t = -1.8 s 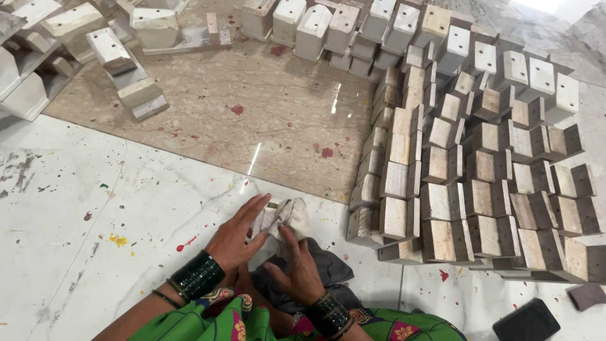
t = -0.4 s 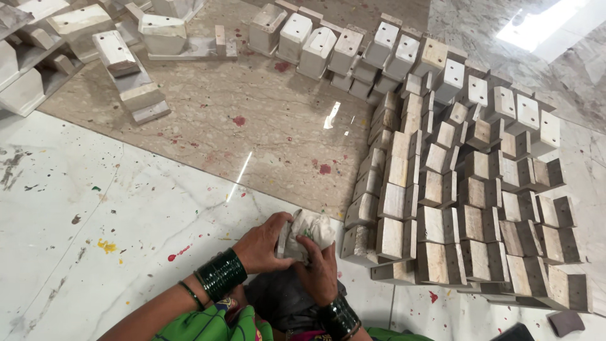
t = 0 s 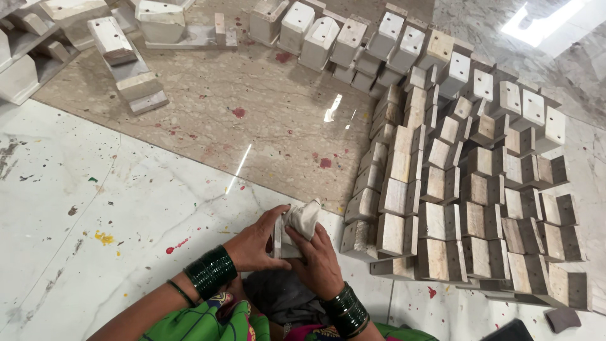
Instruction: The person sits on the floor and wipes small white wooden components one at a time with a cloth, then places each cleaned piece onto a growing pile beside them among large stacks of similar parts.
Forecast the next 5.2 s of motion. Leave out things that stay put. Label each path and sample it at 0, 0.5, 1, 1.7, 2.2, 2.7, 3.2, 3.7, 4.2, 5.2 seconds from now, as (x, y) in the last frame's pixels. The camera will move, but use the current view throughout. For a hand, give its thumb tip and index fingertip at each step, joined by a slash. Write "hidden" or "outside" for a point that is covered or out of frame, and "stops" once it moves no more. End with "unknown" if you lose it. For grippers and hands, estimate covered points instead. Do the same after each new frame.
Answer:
beige wiping cloth: (303, 223) (301, 239) (297, 240) (296, 235) (305, 232) (310, 265) (312, 280) stops
white wooden bracket: (287, 239) (284, 241) (282, 229) (279, 226) (284, 231) (279, 227) (285, 231) (277, 254) (296, 190) (274, 146)
left hand: (287, 268)/(285, 206) (288, 272)/(287, 210) (285, 259)/(272, 201) (283, 253)/(266, 199) (281, 259)/(274, 207) (276, 251)/(268, 202) (284, 260)/(277, 203) (269, 276)/(288, 210) (252, 294)/(261, 264) (253, 286)/(261, 261)
right hand: (292, 261)/(289, 228) (302, 274)/(296, 261) (300, 275)/(290, 262) (294, 271)/(285, 258) (300, 254)/(303, 220) (317, 273)/(315, 254) (300, 272)/(311, 234) (276, 278)/(277, 235) (292, 196)/(314, 159) (292, 161)/(284, 132)

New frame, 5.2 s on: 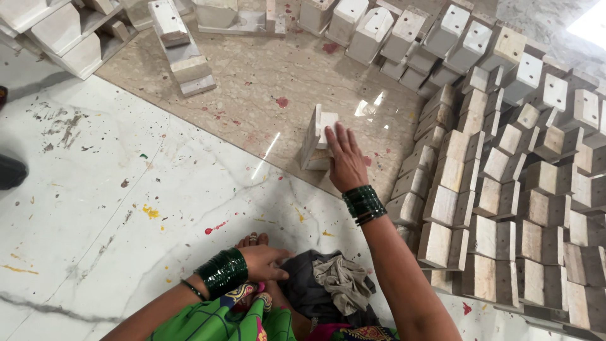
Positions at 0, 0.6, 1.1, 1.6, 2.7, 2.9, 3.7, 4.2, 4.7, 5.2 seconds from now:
beige wiping cloth: (343, 282) (343, 282) (343, 282) (343, 282) (343, 282) (343, 282) (343, 282) (358, 252) (351, 232) (352, 245)
white wooden bracket: (405, 239) (405, 239) (405, 239) (405, 239) (395, 240) (372, 232) (343, 216) (335, 209) (337, 213) (348, 229)
left hand: (283, 277)/(291, 253) (299, 261)/(309, 234) (305, 297)/(337, 244) (326, 294)/(354, 241) (300, 253)/(314, 240) (331, 236)/(359, 212) (329, 207)/(353, 186) (316, 202)/(338, 167) (321, 224)/(338, 177) (328, 248)/(369, 215)
right hand: (333, 156)/(329, 127) (298, 259)/(290, 242) (326, 260)/(318, 257) (342, 256)/(346, 250) (414, 238)/(420, 225) (382, 231)/(385, 215) (342, 271)/(358, 244) (368, 251)/(364, 235) (336, 244)/(333, 225) (333, 245)/(335, 224)

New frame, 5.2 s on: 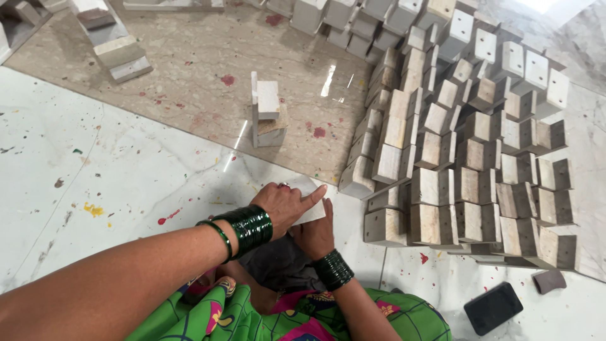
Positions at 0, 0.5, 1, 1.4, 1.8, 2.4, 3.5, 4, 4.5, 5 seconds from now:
beige wiping cloth: (304, 214) (306, 226) (338, 198) (322, 205) (316, 201) (325, 199) (318, 194) (311, 192) (307, 200) (324, 199)
white wooden bracket: (306, 201) (306, 201) (298, 195) (300, 201) (299, 213) (301, 211) (299, 211) (296, 211) (295, 216) (305, 198)
left hand: (289, 222)/(324, 184) (288, 207)/(324, 181) (281, 184)/(316, 173) (282, 190)/(319, 186) (292, 211)/(315, 213) (282, 214)/(297, 208) (278, 220)/(297, 217) (280, 219)/(296, 213) (287, 217)/(299, 212) (293, 208)/(309, 196)
right hand: (295, 220)/(295, 199) (308, 220)/(303, 200) (343, 196)/(346, 177) (333, 206)/(325, 182) (318, 205)/(314, 186) (326, 201)/(324, 190) (321, 207)/(317, 191) (320, 213)/(311, 194) (322, 218)/(308, 198) (330, 216)/(320, 192)

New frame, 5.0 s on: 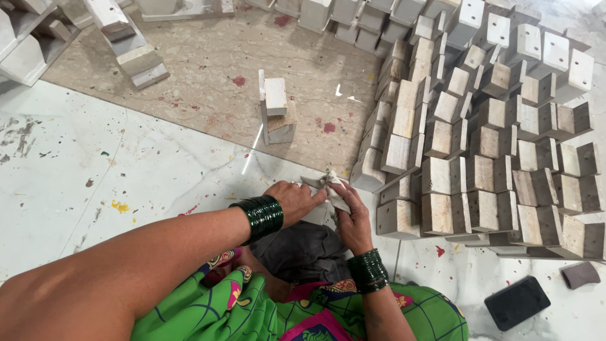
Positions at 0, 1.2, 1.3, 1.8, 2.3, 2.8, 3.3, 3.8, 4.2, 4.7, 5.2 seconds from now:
beige wiping cloth: (333, 191) (325, 196) (305, 217) (315, 197) (336, 186) (320, 209) (305, 232) (318, 213) (342, 192) (337, 201) (316, 197)
white wooden bracket: (317, 193) (321, 190) (319, 184) (304, 182) (310, 191) (316, 195) (302, 182) (303, 197) (305, 205) (304, 210) (286, 193)
left hand: (305, 204)/(321, 191) (313, 194)/(321, 161) (311, 186)/(312, 159) (292, 173)/(288, 157) (300, 185)/(299, 162) (316, 204)/(321, 177) (285, 175)/(284, 147) (281, 199)/(281, 176) (282, 202)/(272, 175) (272, 199)/(279, 170) (270, 186)/(257, 163)
right hand: (342, 210)/(331, 187) (327, 214)/(314, 205) (311, 224)/(299, 216) (326, 222)/(313, 205) (332, 203)/(334, 181) (302, 207)/(314, 183) (310, 226)/(299, 222) (321, 213)/(326, 190) (342, 198)/(349, 178) (344, 206)/(344, 190) (316, 213)/(318, 186)

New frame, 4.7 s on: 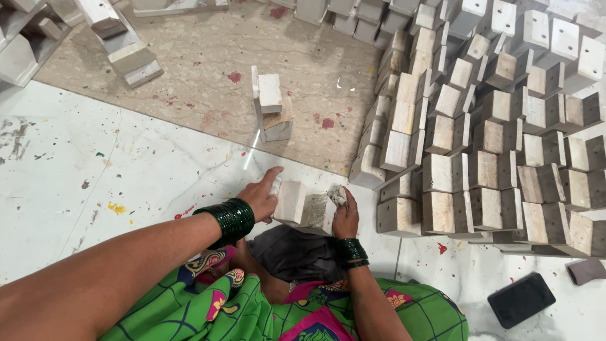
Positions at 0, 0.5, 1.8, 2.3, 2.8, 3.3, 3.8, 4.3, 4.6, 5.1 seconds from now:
beige wiping cloth: (337, 197) (315, 195) (344, 190) (331, 195) (327, 187) (326, 194) (332, 198) (332, 225) (334, 225) (348, 196)
white wooden bracket: (303, 207) (285, 191) (301, 177) (306, 179) (302, 176) (299, 176) (299, 178) (306, 191) (301, 194) (292, 200)
left hand: (270, 197)/(277, 167) (268, 183)/(254, 161) (280, 176)/(275, 154) (289, 182)/(287, 156) (292, 186)/(292, 158) (289, 184)/(287, 157) (287, 184)/(286, 158) (277, 197)/(297, 173) (266, 195)/(271, 157) (255, 190)/(262, 154)
right hand: (344, 202)/(344, 186) (315, 211)/(317, 183) (344, 196)/(353, 176) (341, 206)/(342, 180) (335, 210)/(327, 181) (339, 212)/(327, 193) (342, 205)/(338, 186) (342, 190)/(334, 197) (332, 199)/(327, 196) (341, 191)/(346, 184)

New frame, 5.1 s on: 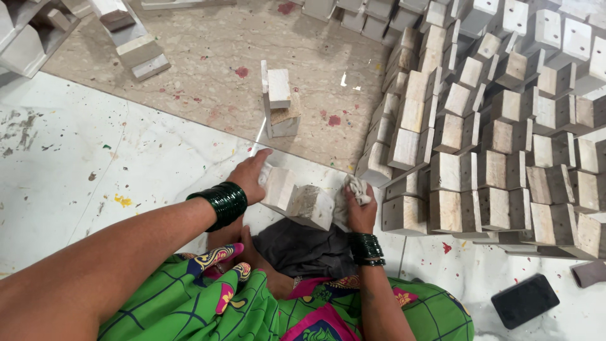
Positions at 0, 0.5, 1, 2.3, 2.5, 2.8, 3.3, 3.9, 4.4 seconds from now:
beige wiping cloth: (353, 194) (344, 204) (333, 193) (336, 195) (341, 198) (343, 198) (331, 202) (343, 202) (366, 192)
white wooden bracket: (297, 197) (307, 197) (299, 202) (314, 204) (320, 207) (322, 209) (312, 208) (321, 215) (327, 215)
left hand: (260, 186)/(268, 150) (280, 190)/(276, 165) (265, 205)/(279, 185) (290, 203)/(309, 191) (302, 214)/(319, 200) (304, 215)/(317, 199) (295, 216)/(305, 193) (312, 222)/(320, 212) (306, 224)/(318, 216)
right hand: (346, 189)/(351, 182) (343, 188)/(343, 197) (329, 196)/(329, 184) (325, 209)/(343, 179) (333, 208)/(346, 181) (337, 203)/(345, 182) (314, 207)/(322, 192) (334, 197)/(332, 190) (356, 189)/(360, 182)

